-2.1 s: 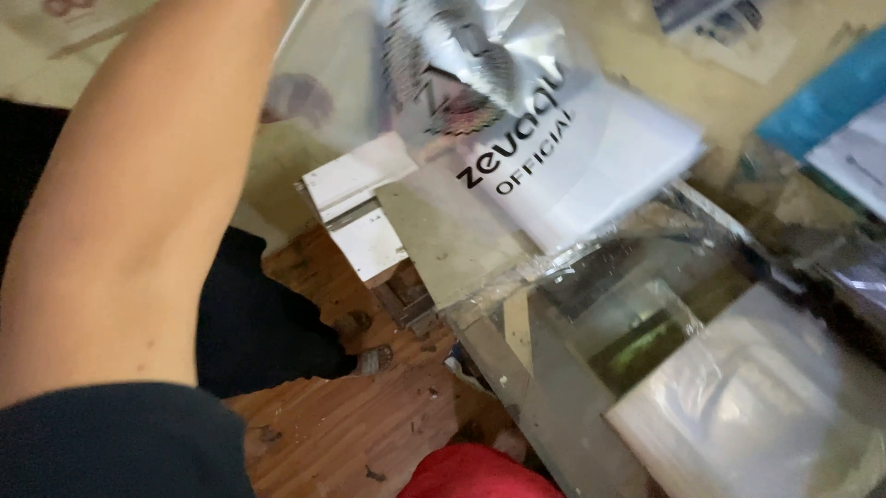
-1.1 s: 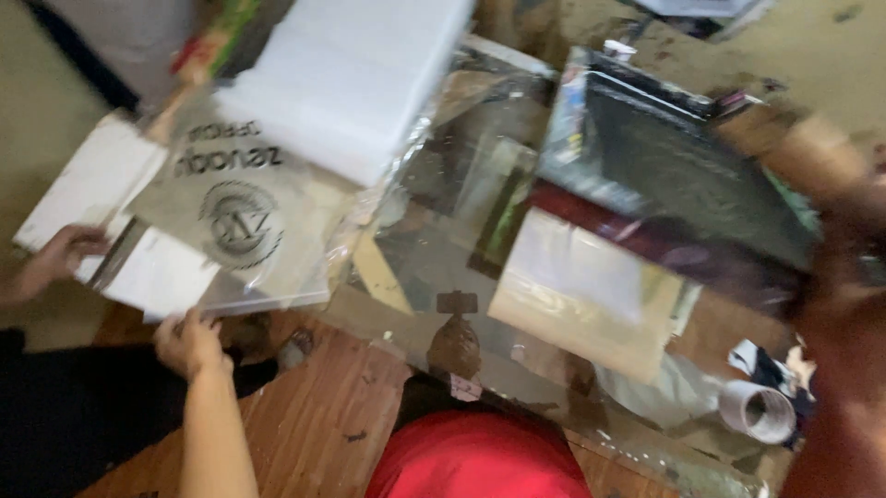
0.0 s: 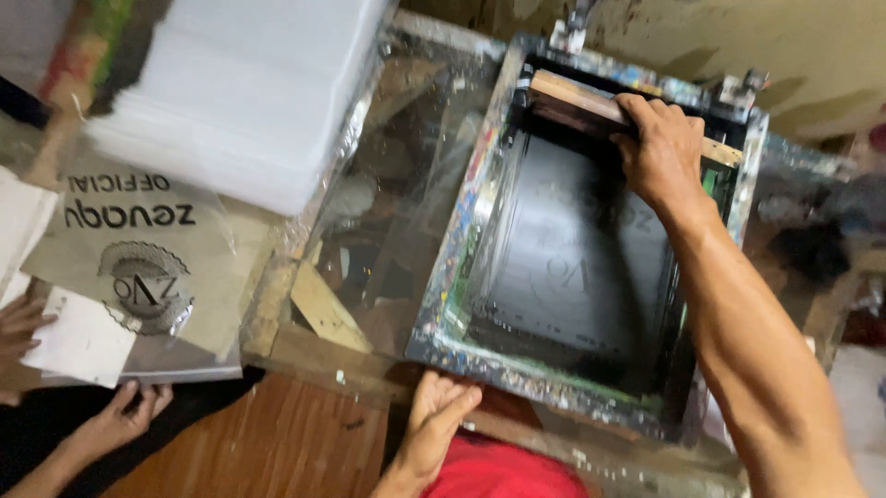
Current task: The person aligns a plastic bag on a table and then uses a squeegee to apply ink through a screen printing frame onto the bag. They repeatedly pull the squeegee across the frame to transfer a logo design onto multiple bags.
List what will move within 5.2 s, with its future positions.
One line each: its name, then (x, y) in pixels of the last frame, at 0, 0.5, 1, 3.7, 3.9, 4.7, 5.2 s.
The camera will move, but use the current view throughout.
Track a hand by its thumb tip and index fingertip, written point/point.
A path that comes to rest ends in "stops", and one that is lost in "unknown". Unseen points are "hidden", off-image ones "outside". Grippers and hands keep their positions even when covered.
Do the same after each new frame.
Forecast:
wooden squeegee: (630, 120) (589, 344) (582, 327) hidden (748, 268) (647, 252) (629, 156)
screen printing frame: (588, 235) (586, 225) (582, 220) hidden (617, 234) (587, 245) (579, 249)
clear plastic logo bag: hidden hidden hidden (383, 282) (345, 278) (345, 278) hidden
left hand: (474, 391)/(441, 396) (470, 373)/(459, 362) (468, 367)/(456, 355) (254, 337)/(222, 320) (247, 364)/(192, 356) (473, 393)/(444, 401) (473, 392)/(442, 401)
right hand: (618, 137)/(620, 101) (576, 352)/(571, 325) (567, 335)/(564, 303) unknown

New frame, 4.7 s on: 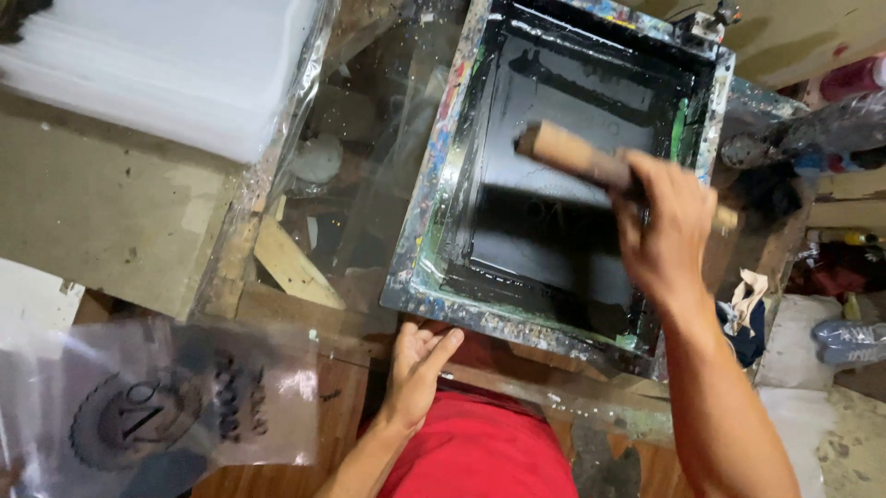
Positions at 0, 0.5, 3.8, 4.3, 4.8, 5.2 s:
wooden squeegee: (626, 177) (605, 88) hidden (691, 232) (574, 286) (555, 276)
screen printing frame: (565, 180) (557, 185) hidden (591, 167) (563, 183) (560, 176)
clear plastic logo bag: hidden hidden (467, 236) (304, 241) stops
left hand: (455, 334)/(426, 344) (454, 333)/(424, 344) (355, 272)/(346, 265) (326, 348)/(249, 321) (451, 348)/(424, 341) (444, 322)/(426, 321)
right hand: (617, 193)/(623, 159) (593, 113)/(592, 75) unknown

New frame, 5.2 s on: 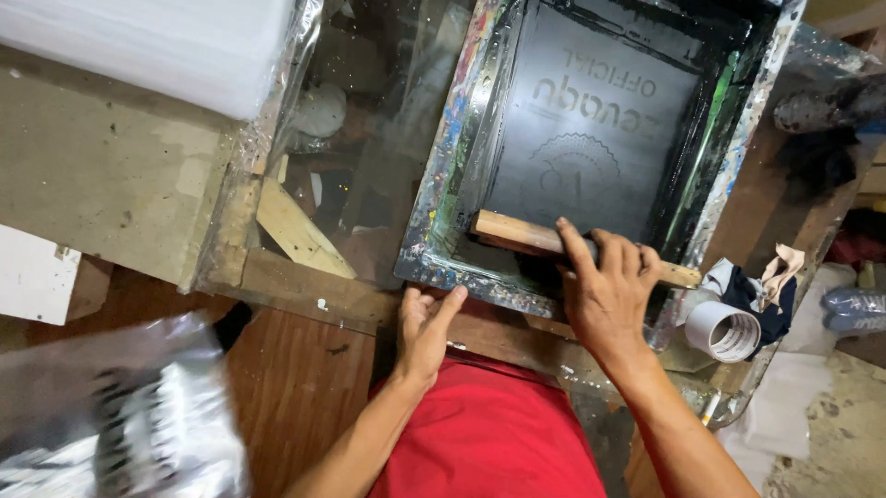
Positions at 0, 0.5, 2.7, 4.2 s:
wooden squeegee: (584, 250) (624, 110) (863, 140) (587, 253)
screen printing frame: (595, 138) (591, 137) (651, 87) (587, 143)
left hand: (461, 294)/(441, 291) (464, 286)/(444, 272) (86, 267)/outside (470, 293)/(452, 281)
right hand: (568, 270)/(568, 224) (603, 133)/(609, 80) (812, 219)/(845, 251) (571, 255)/(572, 221)

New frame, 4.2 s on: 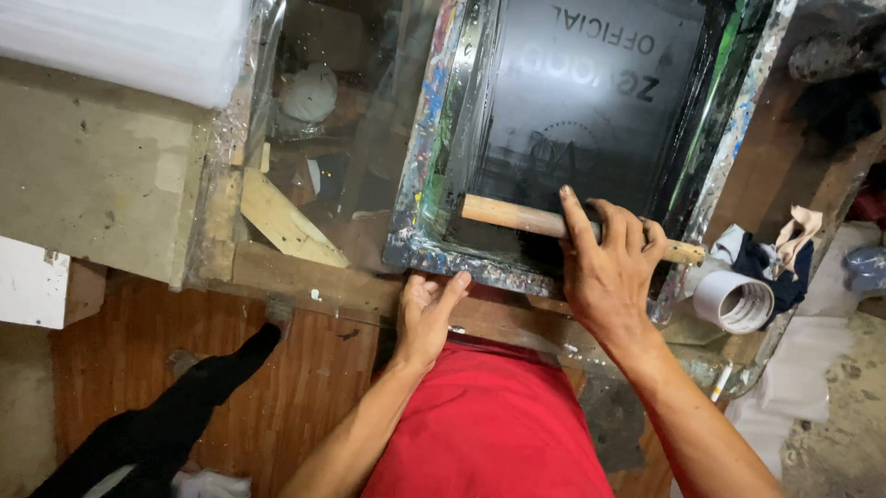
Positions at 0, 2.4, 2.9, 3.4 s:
wooden squeegee: (581, 231) hidden hidden (747, 205)
screen printing frame: (581, 111) hidden hidden (651, 84)
clear plastic logo bag: hidden (562, 131) (219, 122) (125, 103)
left hand: (464, 278)/(447, 266) (486, 238)/(477, 231) (52, 130)/(64, 115) (304, 293)/(234, 251)

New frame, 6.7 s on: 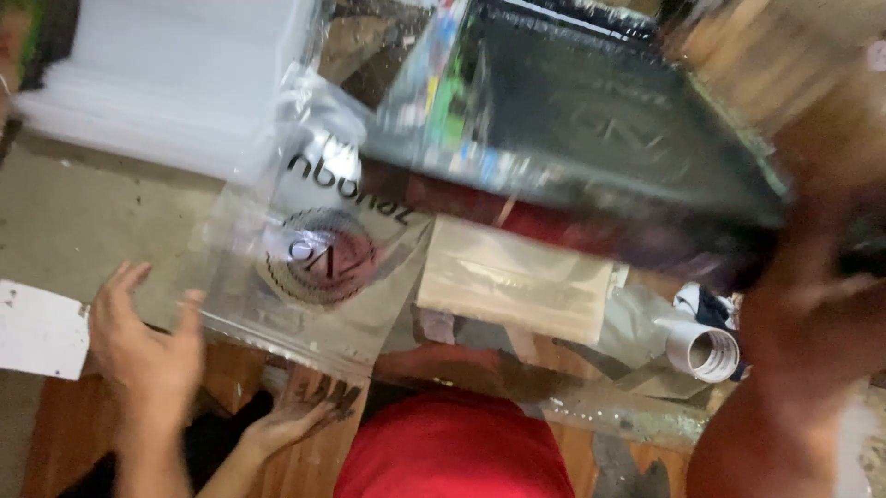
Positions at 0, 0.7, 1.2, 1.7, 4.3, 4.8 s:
wooden squeegee: (789, 62) (614, 85) (578, 136) (552, 279) hidden (674, 208)
screen printing frame: (602, 125) (546, 189) (551, 182) (547, 175) hidden (566, 155)
clear plastic logo bag: (515, 277) hidden hidden hidden (489, 214) (297, 230)
left hand: (209, 292)/(173, 268) (465, 350)/(432, 351) (464, 344)/(434, 351) (455, 328)/(446, 322) (391, 253)/(383, 241) (208, 316)/(135, 305)
right hand: (827, 175)/(824, 180) (605, 104)/(605, 72) (566, 156)/(563, 129) (534, 291)/(529, 256) unknown

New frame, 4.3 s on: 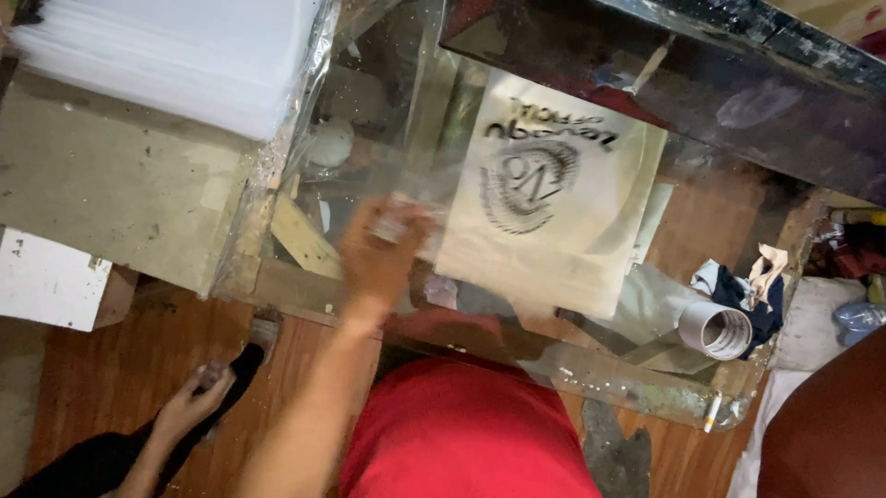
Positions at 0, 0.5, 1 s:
wooden squeegee: hidden (750, 189) (621, 253)
screen printing frame: hidden (632, 126) (587, 158)
clear plastic logo bag: (526, 187) (326, 195) (326, 195)
left hand: (425, 223)/(416, 210) (236, 279)/(163, 265) (476, 323)/(444, 321)

